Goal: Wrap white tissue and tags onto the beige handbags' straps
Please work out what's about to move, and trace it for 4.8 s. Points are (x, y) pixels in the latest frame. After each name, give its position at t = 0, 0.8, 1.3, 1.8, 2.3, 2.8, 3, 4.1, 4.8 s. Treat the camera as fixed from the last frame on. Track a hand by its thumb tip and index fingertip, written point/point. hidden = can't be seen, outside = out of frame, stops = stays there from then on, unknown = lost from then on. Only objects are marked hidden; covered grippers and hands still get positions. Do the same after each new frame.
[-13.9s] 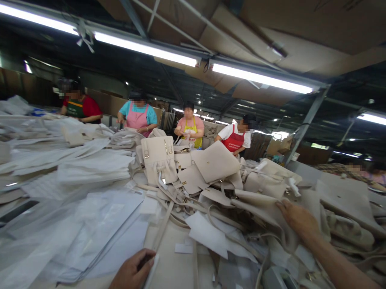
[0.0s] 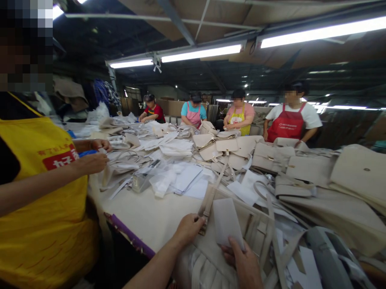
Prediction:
beige handbag with gold buckles and zipper: (228, 243) (227, 244) (227, 239) (226, 234) (228, 234) (228, 234) (229, 234) (229, 236) (228, 240)
white tissue sheet: (227, 222) (223, 225) (215, 214) (213, 213) (212, 207) stops
left hand: (204, 217)/(202, 226) (207, 223)/(207, 225) (200, 212)/(201, 216) (201, 211)/(200, 209) (202, 213)/(206, 213) (205, 214)/(203, 209) (204, 214)/(201, 206) (199, 202)/(203, 208) (209, 207)/(210, 210)
right hand: (229, 235)/(228, 238) (228, 232)/(226, 233) (216, 219)/(214, 218) (209, 217)/(207, 217) (206, 215)/(202, 215) (206, 210)/(203, 213) (207, 210)/(203, 213) (204, 213)/(201, 214) (204, 215)/(202, 216)

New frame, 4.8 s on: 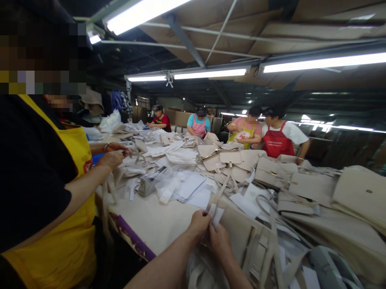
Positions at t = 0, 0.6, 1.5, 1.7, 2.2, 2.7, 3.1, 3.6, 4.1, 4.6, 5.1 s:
white tissue sheet: (215, 218) (210, 224) (210, 221) (210, 220) (209, 222) (210, 219) (212, 218) (207, 223) stops
left hand: (213, 215)/(213, 219) (213, 213)/(210, 218) (210, 218)/(212, 221) (210, 217)/(212, 220) (210, 217)/(213, 225) (205, 216)/(207, 222) (207, 218)/(208, 225) stops
right hand: (208, 222)/(206, 223) (213, 215)/(211, 215) (213, 211)/(212, 218) (214, 210)/(213, 217) (216, 211)/(213, 216) (217, 213)/(212, 219) (212, 216)/(209, 222) (241, 231)/(237, 227) outside outside outside

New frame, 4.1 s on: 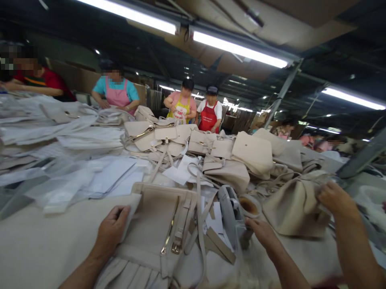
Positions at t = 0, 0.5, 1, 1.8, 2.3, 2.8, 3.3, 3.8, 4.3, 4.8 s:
beige handbag with gold buckles and zipper: (154, 231) (154, 233) (157, 231) (145, 233) (145, 232) (146, 233) (143, 233) (146, 232) (142, 237) (147, 228)
white tissue sheet: (130, 212) (131, 212) (131, 212) (120, 212) (121, 211) (122, 210) (120, 212) (125, 208) (125, 210) (125, 214)
piece of clear tape: (243, 221) (256, 231) (247, 246) (119, 208) (124, 206) (124, 206) hidden hidden hidden hidden
left hand: (129, 208)/(129, 211) (129, 208)/(129, 212) (130, 208)/(130, 212) (122, 211)/(127, 216) (121, 214)/(125, 217) (122, 213)/(126, 217) (122, 213)/(126, 217) (120, 214)/(125, 216) (120, 214)/(125, 217) (125, 218)/(129, 218)
right hand: (246, 217)/(247, 224) (257, 229)/(255, 234) (249, 245)/(249, 251) (120, 207)/(121, 212) (123, 206)/(127, 201) (124, 205)/(127, 198) (111, 200)/(114, 193) (129, 206)/(131, 198) (134, 211)/(129, 199) (129, 211)/(128, 214)

